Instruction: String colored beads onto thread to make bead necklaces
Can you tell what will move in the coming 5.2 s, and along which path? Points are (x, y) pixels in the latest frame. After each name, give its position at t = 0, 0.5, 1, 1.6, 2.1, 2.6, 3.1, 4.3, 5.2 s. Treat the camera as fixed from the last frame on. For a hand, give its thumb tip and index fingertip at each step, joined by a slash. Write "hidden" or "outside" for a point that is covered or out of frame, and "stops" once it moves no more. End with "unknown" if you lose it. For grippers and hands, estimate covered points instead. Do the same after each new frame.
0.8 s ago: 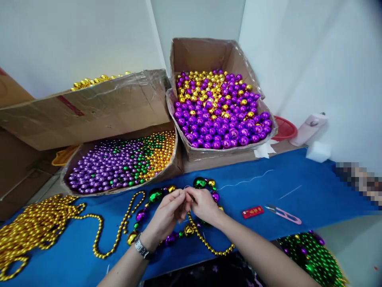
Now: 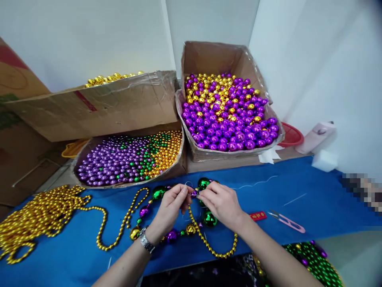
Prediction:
necklace of large purple, green and gold beads: (190, 219) (191, 219) (191, 220) (197, 216) (207, 215) (203, 213) (202, 215) stops
pink thread snips: (288, 222) (288, 222) (288, 222) (288, 222) (284, 214) (281, 208) (231, 199) (269, 201) (272, 203)
red lighter: (258, 216) (258, 216) (258, 216) (258, 216) (258, 216) (258, 216) (258, 216) (258, 216) (233, 198)
left hand: (189, 188)/(193, 194) (180, 188)/(180, 199) (181, 195)/(182, 206) (206, 189)/(212, 186) (217, 194)/(226, 195) (217, 196)/(225, 187) (216, 202)/(226, 188) (217, 199)/(219, 178) (219, 205)/(226, 183)
right hand: (200, 197)/(200, 201) (220, 181)/(217, 189) (213, 187)/(215, 192) (215, 183)/(213, 192) (257, 172)/(247, 172) (280, 209)/(272, 209) (228, 203)/(223, 202) (256, 214)/(250, 205) (227, 195)/(235, 207)

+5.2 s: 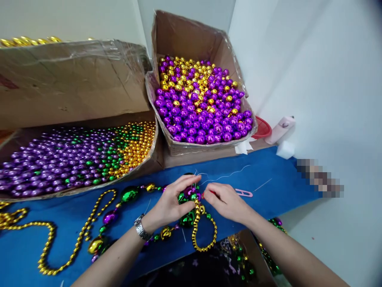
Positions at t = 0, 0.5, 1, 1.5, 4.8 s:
red lighter: (209, 195) (206, 194) (211, 194) (228, 200) (220, 208)
left hand: (195, 203)/(203, 180) (195, 203)/(203, 179) (195, 201)/(204, 179) (195, 164)/(200, 130) (101, 282)/(100, 285)
right hand: (203, 192)/(211, 203) (203, 190)/(210, 200) (204, 191)/(211, 198) (222, 197)/(223, 195) (162, 209)/(164, 215)

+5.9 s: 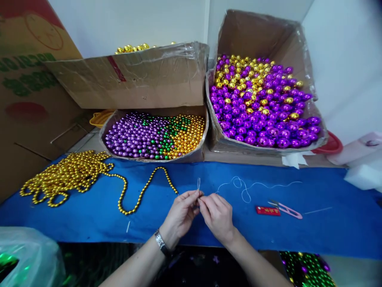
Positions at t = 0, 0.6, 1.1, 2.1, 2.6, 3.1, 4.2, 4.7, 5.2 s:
long gold bead strand: (72, 175) (69, 177) (69, 176) (70, 176) (70, 176) (65, 179) (81, 178) (80, 178) (72, 180)
left hand: (201, 193)/(202, 195) (203, 199)/(201, 206) (202, 195)/(203, 198) (201, 194)/(202, 200) (202, 195)/(204, 199) (195, 194)/(195, 200) (132, 233)/(135, 234) (131, 231)/(131, 232) (126, 229)/(129, 231)
right hand: (201, 202)/(199, 204) (209, 202)/(204, 202) (207, 202)/(199, 203) (206, 200)/(200, 195) (209, 192)/(206, 194) (234, 176)/(232, 175) (225, 225)/(227, 229) (224, 228)/(228, 231) (223, 230)/(228, 232)

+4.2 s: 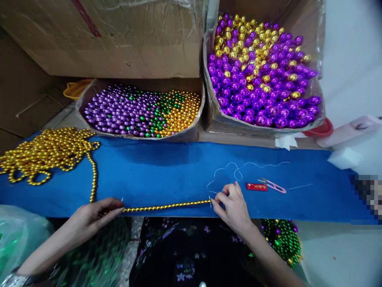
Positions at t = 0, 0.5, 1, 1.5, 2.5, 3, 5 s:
long gold bead strand: (54, 153) (53, 154) (42, 155) (45, 154) (50, 152) (36, 155) (108, 151)
left hand: (123, 209)/(127, 209) (122, 206)/(122, 207) (117, 205)/(120, 207) (119, 203)/(123, 203) (117, 200)/(119, 203) (114, 206)/(117, 210) (145, 163)/(141, 163)
right hand: (216, 200)/(217, 203) (215, 202)/(218, 205) (214, 204)/(219, 206) (213, 200)/(217, 204) (214, 197)/(218, 202) (213, 201)/(218, 204) (273, 175)/(275, 170)

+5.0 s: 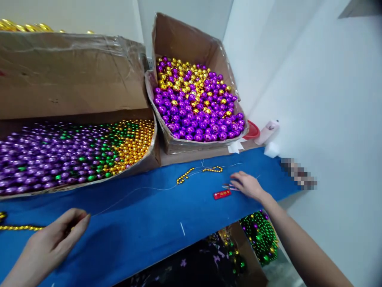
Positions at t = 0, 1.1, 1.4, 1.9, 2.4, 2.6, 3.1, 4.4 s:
pink thread snips: (232, 187) (182, 173) (170, 189) (241, 217) (320, 251) (300, 242) (261, 225) (230, 188)
long gold bead strand: (18, 227) outside outside (142, 214) stops
short gold bead strand on thread: (197, 171) (197, 171) (197, 171) (193, 180) (198, 183) (201, 185) (204, 185) (199, 180)
long beading needle: (253, 181) (253, 181) (253, 181) (253, 181) (253, 181) (253, 181) (253, 181) (214, 191)
left hand: (89, 221)/(84, 223) (92, 210)/(91, 211) (108, 206)/(108, 207) (220, 199)/(228, 207) (248, 215)/(246, 220) (258, 221)/(255, 226) (260, 217)/(260, 223) (211, 188)/(209, 190)
right hand: (232, 181)/(232, 176) (178, 178)/(178, 172) (171, 189)/(171, 184) (241, 224)/(241, 225) (313, 250)/(307, 247) (295, 239)/(283, 229) (267, 225)/(261, 221) (227, 194)/(221, 192)

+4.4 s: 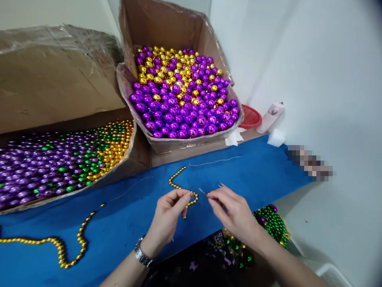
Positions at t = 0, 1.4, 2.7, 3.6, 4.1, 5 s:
pink thread snips: (223, 188) (230, 194) stops
short gold bead strand on thread: (178, 186) (179, 187) (182, 182) (206, 166) stops
long beading needle: (204, 193) (196, 197) (205, 137) (178, 152) (166, 175) (134, 182)
left hand: (192, 195)/(192, 197) (189, 196)/(190, 198) (171, 153)/(170, 156) (123, 178)/(134, 177) (86, 168)/(90, 168) (78, 169)/(86, 164)
right hand: (213, 200)/(207, 197) (203, 204)/(197, 205) (214, 129)/(207, 134) (179, 161)/(175, 163) (166, 186)/(166, 188) (146, 194)/(137, 192)

